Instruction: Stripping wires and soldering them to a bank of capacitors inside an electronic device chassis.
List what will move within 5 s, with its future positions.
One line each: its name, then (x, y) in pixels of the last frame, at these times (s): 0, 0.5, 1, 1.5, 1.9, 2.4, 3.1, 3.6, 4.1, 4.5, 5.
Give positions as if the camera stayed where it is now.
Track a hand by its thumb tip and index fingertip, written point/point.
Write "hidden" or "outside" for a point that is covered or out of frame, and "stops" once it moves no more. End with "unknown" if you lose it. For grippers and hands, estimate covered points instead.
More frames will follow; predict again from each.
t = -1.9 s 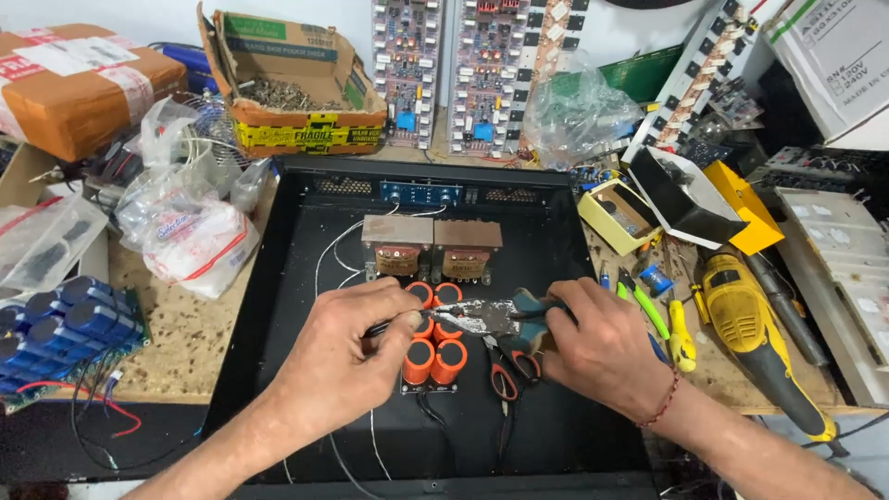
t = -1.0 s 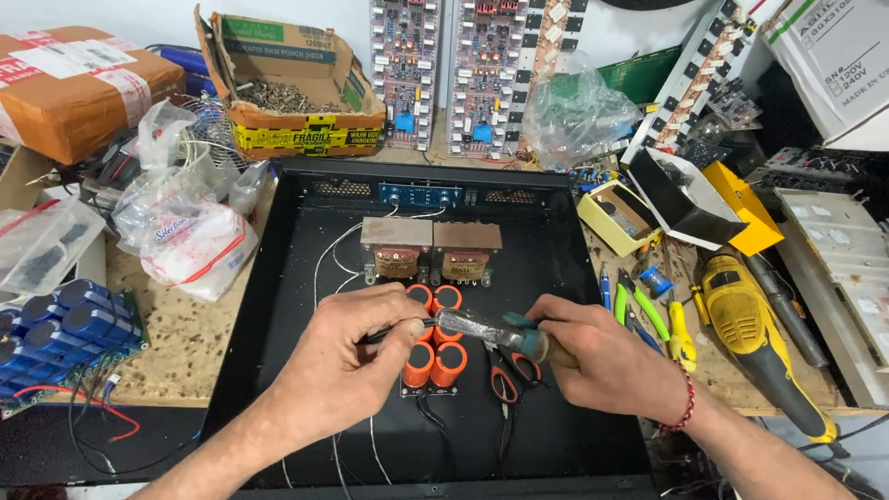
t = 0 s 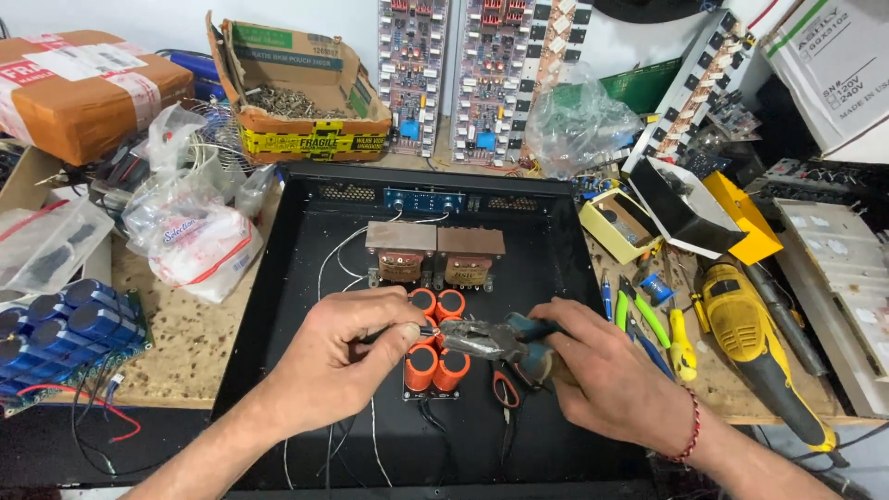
teal-handled pliers: (511, 343) (519, 327) (521, 327) (524, 320) (524, 325) (530, 332) (536, 321) (536, 323) (530, 328) (520, 351) (523, 349)
black wire: (369, 337) (371, 338) (383, 338) (381, 340) (383, 339) (387, 347) (405, 350) (398, 362) (388, 380) (391, 385) (388, 391)
left hand: (415, 326)/(425, 345) (414, 325)/(427, 343) (416, 332)/(434, 339) (419, 332)/(435, 350) (418, 332)/(437, 345) (429, 343)/(445, 367) (445, 345)/(460, 355) (447, 353)/(464, 346) (436, 348)/(442, 344) (428, 349)/(436, 348) (440, 360)/(450, 361)
right hand: (556, 359)/(547, 360) (560, 338)/(565, 328) (583, 325)/(580, 319) (585, 317)/(588, 319) (586, 318)/(589, 319) (568, 327)/(598, 317) (564, 297)/(595, 296) (582, 304)/(600, 309) (568, 335)/(564, 321) (549, 362)/(565, 363) (571, 342)/(574, 338)

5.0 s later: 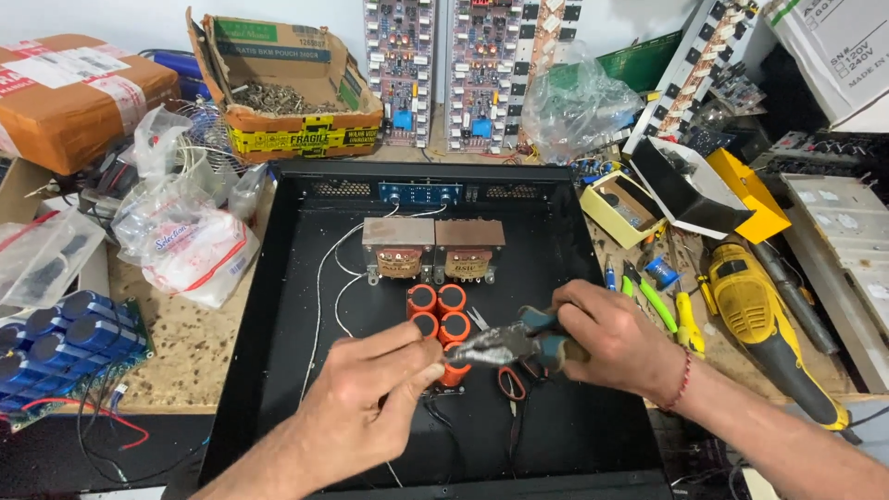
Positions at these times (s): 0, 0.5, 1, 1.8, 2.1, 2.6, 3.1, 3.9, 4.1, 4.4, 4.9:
teal-handled pliers: (525, 343) (514, 307) (517, 317) (526, 290) (532, 281) (498, 315) (501, 321) (626, 252) (644, 279) (620, 291) (619, 303)
black wire: (385, 397) (374, 364) (374, 374) (382, 411) (384, 401) (388, 403) (390, 401) (384, 401) (403, 403) (406, 413) (446, 404)
left hand: (438, 363)/(448, 363) (421, 342)/(437, 344) (424, 348)/(431, 358) (412, 332)/(426, 354) (400, 317)/(416, 341) (401, 325)/(422, 340) (404, 325)/(424, 344) (413, 326)/(422, 351) (430, 333)/(443, 356) (443, 341)/(442, 369) (487, 342)/(493, 369)
right hand: (575, 333)/(577, 330) (553, 313)/(556, 302) (550, 315)/(569, 292) (556, 289)/(572, 279) (577, 293)/(579, 285) (538, 322)/(550, 308) (534, 323)/(559, 321) (620, 281)/(680, 281) (642, 320)/(685, 328) (616, 316)/(640, 305) (515, 359)/(514, 327)

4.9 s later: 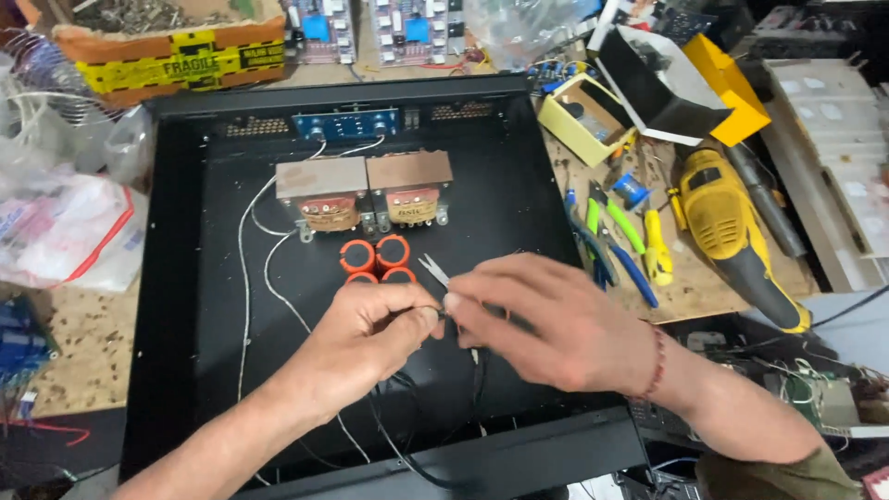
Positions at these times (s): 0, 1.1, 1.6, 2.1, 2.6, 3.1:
black wire: (378, 400) (388, 300) (396, 300) (417, 297) (413, 299) (406, 304)
left hand: (428, 313)/(436, 345) (359, 303)/(384, 289) (349, 306)/(361, 319) (382, 316)/(399, 305) (388, 305)/(400, 303) (380, 300)/(391, 302)
right hand: (460, 333)/(450, 303) (434, 291)/(442, 304) (434, 304)/(442, 317) (433, 302)/(440, 313) (436, 306)/(425, 305) (425, 303)/(423, 306)

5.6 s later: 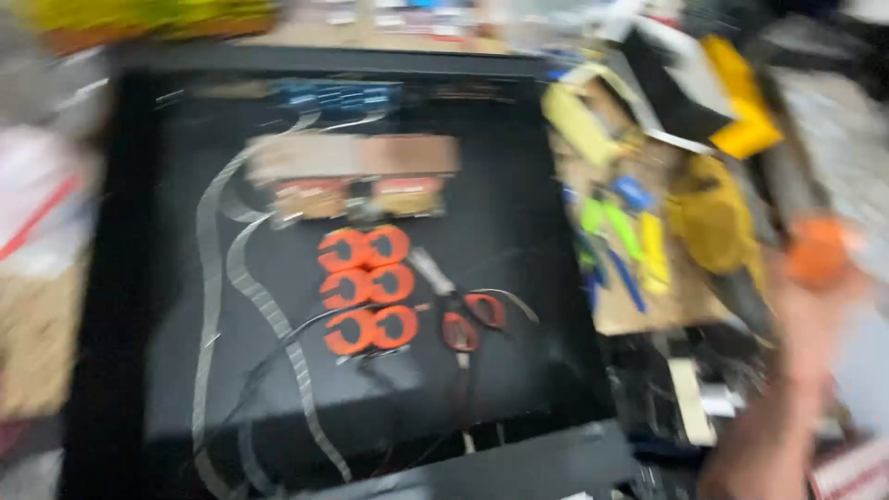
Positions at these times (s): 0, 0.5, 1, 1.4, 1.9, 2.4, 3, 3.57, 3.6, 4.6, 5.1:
orange-handled soldering iron: (817, 247) (579, 146) (609, 203) (591, 189) (527, 226) (371, 328) (493, 291) (483, 356) (483, 355) (477, 355) (474, 355)
blue spool of solder wire: (629, 193) (569, 169) (552, 272) (432, 230) (174, 454) (238, 464) stops
right hand: (675, 225)/(691, 228) (567, 180)/(583, 183) (570, 263)/(560, 253) (539, 238)/(489, 215) (479, 314)/(471, 319) (376, 400)/(372, 388) (516, 318)/(498, 271) (507, 380)/(500, 342) (506, 380)/(499, 342) (498, 372)/(494, 344) (494, 371)/(492, 342)

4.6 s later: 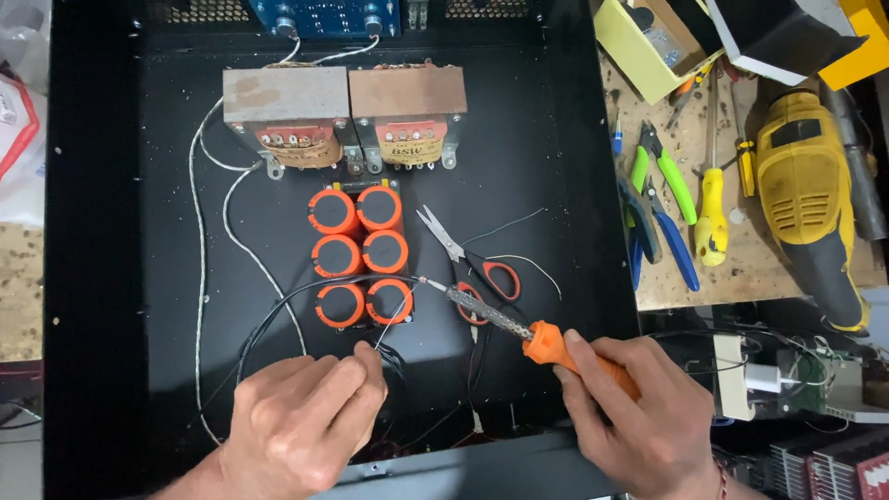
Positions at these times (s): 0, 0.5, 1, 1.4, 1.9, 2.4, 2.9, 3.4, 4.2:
left hand: (360, 338)/(346, 401) (364, 342)/(362, 387) (369, 339)/(368, 374) (358, 338)/(365, 368) (363, 342)/(376, 361) (362, 341)/(379, 374) (371, 336)/(391, 362) (373, 327)/(395, 348) (371, 330)/(395, 345)

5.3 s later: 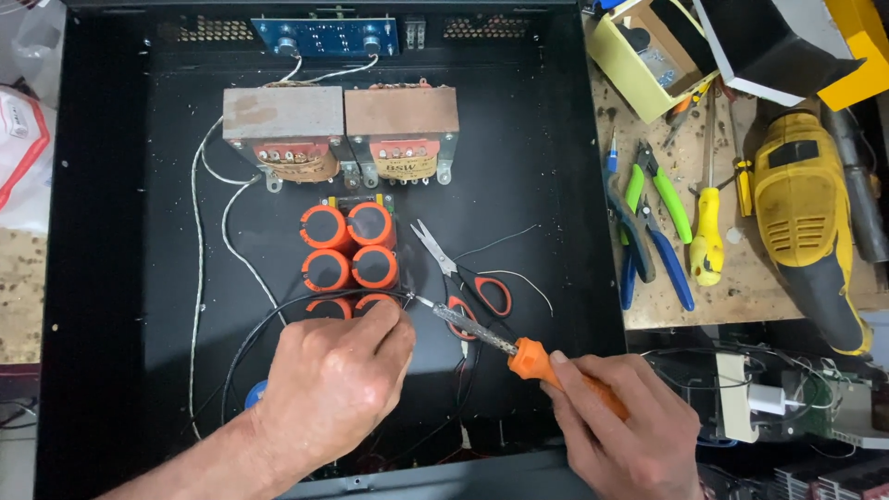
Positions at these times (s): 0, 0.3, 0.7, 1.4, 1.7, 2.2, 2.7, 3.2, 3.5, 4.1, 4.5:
left hand: (369, 326)/(381, 353) (381, 328)/(383, 343) (372, 340)/(388, 326) (358, 340)/(391, 314) (366, 339)/(394, 315) (373, 339)/(397, 309) (377, 335)/(398, 310) (377, 333)/(396, 305) (380, 328)/(397, 304) (371, 323)/(396, 295) (402, 402)/(417, 385)
right hand: (547, 389)/(555, 366) (549, 389)/(555, 365) (548, 391)/(557, 364) (551, 389)/(559, 363) (548, 389)/(553, 362) (547, 391)/(554, 364) (546, 390)/(555, 366) (546, 392)/(554, 364) (545, 390)/(552, 365) (548, 389)/(556, 363) (557, 383)/(566, 350)

